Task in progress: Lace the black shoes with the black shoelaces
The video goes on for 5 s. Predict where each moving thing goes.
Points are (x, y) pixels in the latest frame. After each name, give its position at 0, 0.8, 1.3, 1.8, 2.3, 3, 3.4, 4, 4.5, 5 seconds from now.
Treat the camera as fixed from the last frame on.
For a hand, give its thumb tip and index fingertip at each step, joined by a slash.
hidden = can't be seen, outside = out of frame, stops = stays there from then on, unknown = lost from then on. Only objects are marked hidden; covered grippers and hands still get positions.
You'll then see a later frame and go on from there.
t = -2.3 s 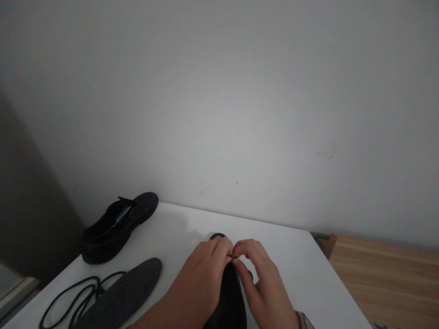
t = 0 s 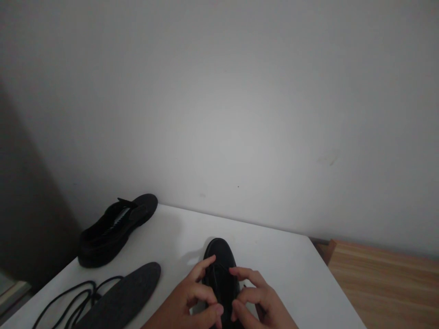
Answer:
black shoelace: (224, 276) (226, 273) (225, 271) (225, 271) (225, 277) (227, 273) (234, 310) (233, 269) (228, 271) (226, 271)
left hand: (218, 312)/(222, 323) (214, 308)/(217, 321) (213, 301)/(216, 317) (213, 304)/(215, 320) (230, 325)/outside (217, 309)/(218, 328) outside (206, 237)/(207, 232) (190, 239)/(190, 243) (189, 245)/(190, 245)
right hand: (236, 304)/(231, 319) (244, 293)/(241, 313) (237, 305)/(235, 326) (243, 299)/(241, 325) outside unknown

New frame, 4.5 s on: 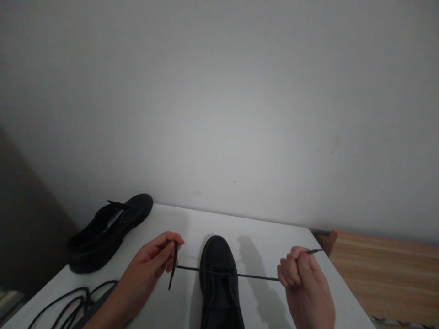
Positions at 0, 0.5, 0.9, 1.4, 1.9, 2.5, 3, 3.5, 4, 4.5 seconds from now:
left hand: (182, 241)/(183, 245) (181, 247)/(183, 247) (191, 271)/(194, 274) (194, 271)/(196, 273) (192, 283)/(198, 286) (185, 277)/(193, 283) (192, 284)/(199, 288) (200, 283)/(204, 285) (214, 304)/(220, 290) (215, 280)/(223, 283)
right hand: (301, 250)/(290, 260) (260, 274)/(251, 271) (245, 280)/(238, 285) (245, 281)/(238, 286) (242, 283)/(233, 287) (244, 286)/(235, 290) (242, 285)/(234, 288) (243, 284)/(235, 288) (240, 304)/(221, 282) (234, 288)/(220, 282)

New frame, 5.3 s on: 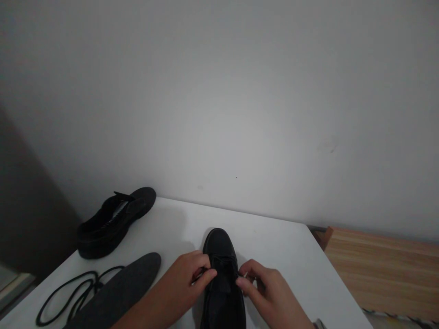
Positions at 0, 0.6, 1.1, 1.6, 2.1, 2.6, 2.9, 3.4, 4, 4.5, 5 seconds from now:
black shoelace: (223, 265) (224, 264) (225, 263) (228, 279) (238, 272) (223, 264) (222, 263) (221, 263) (222, 264) (222, 265) (227, 262)
left hand: (214, 270)/(207, 284) (222, 288)/(216, 301) (224, 295)/(221, 304) (225, 314)/(221, 318) (228, 277)/(242, 292) (192, 239)/(194, 237) (200, 267)/(202, 271) (191, 276)/(200, 283) (197, 275)/(205, 283) (207, 278)/(219, 279) (213, 293)/(221, 274)
right hand: (237, 276)/(239, 283) (234, 302)/(230, 309) (234, 306)/(230, 310) (233, 309)/(231, 319) (238, 264)/(228, 265) (264, 258)/(261, 266) (245, 275)/(243, 282) (247, 279)/(242, 285) (244, 279)/(235, 284) (236, 291)/(223, 272) (239, 288)/(225, 286)

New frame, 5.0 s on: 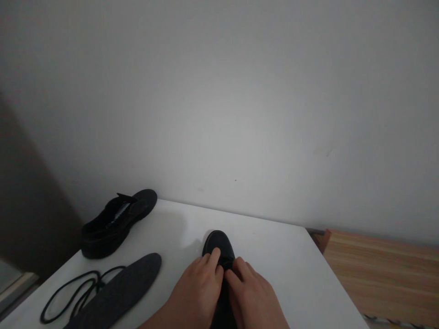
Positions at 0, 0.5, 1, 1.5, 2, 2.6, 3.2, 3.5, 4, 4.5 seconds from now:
black shoelace: (226, 263) (226, 263) (230, 258) (230, 266) (229, 265) (225, 271) (231, 270) (229, 274) (230, 275) (226, 273)
left hand: (212, 293)/(220, 275) (215, 245)/(219, 252) (240, 271)/(236, 278) (229, 270)/(230, 272) (223, 278)/(235, 282) (211, 269)/(213, 273) (227, 277)/(229, 282) (217, 283)/(223, 291) (231, 284)/(236, 291) (226, 279)/(228, 281)
right hand: (238, 289)/(224, 286) (240, 262)/(232, 270) (232, 256)/(228, 261) (235, 280)/(232, 284) (231, 267)/(227, 275) (252, 270)/(246, 276) (241, 267)/(236, 271) (247, 264)/(246, 272) (243, 289)/(237, 290) (228, 289)/(227, 278)

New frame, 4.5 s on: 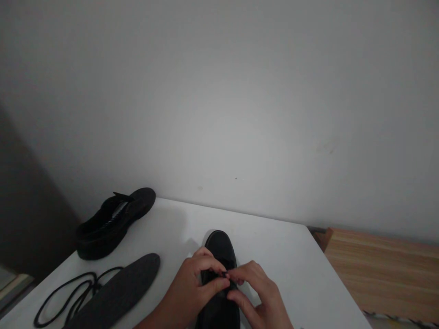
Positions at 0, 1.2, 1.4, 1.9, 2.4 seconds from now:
left hand: (226, 280)/(229, 282) (233, 290)/(233, 294) (231, 292)/(233, 298) (224, 293)/(235, 287) (218, 293)/(224, 299)
right hand: (229, 291)/(228, 280) (233, 278)/(226, 278) (229, 277)/(223, 280) (228, 281)/(225, 285) (238, 280)/(229, 280)

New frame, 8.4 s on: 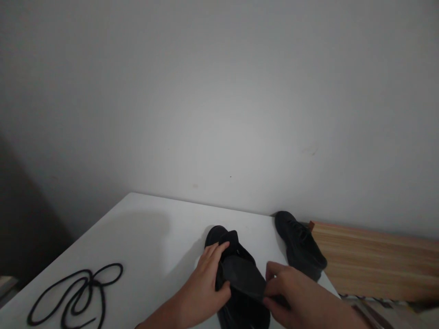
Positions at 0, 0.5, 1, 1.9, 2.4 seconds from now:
right hand: (272, 298)/(267, 316) (238, 272)/(228, 268) (234, 271)/(228, 276) (232, 277)/(223, 280) (236, 286)/(228, 287)

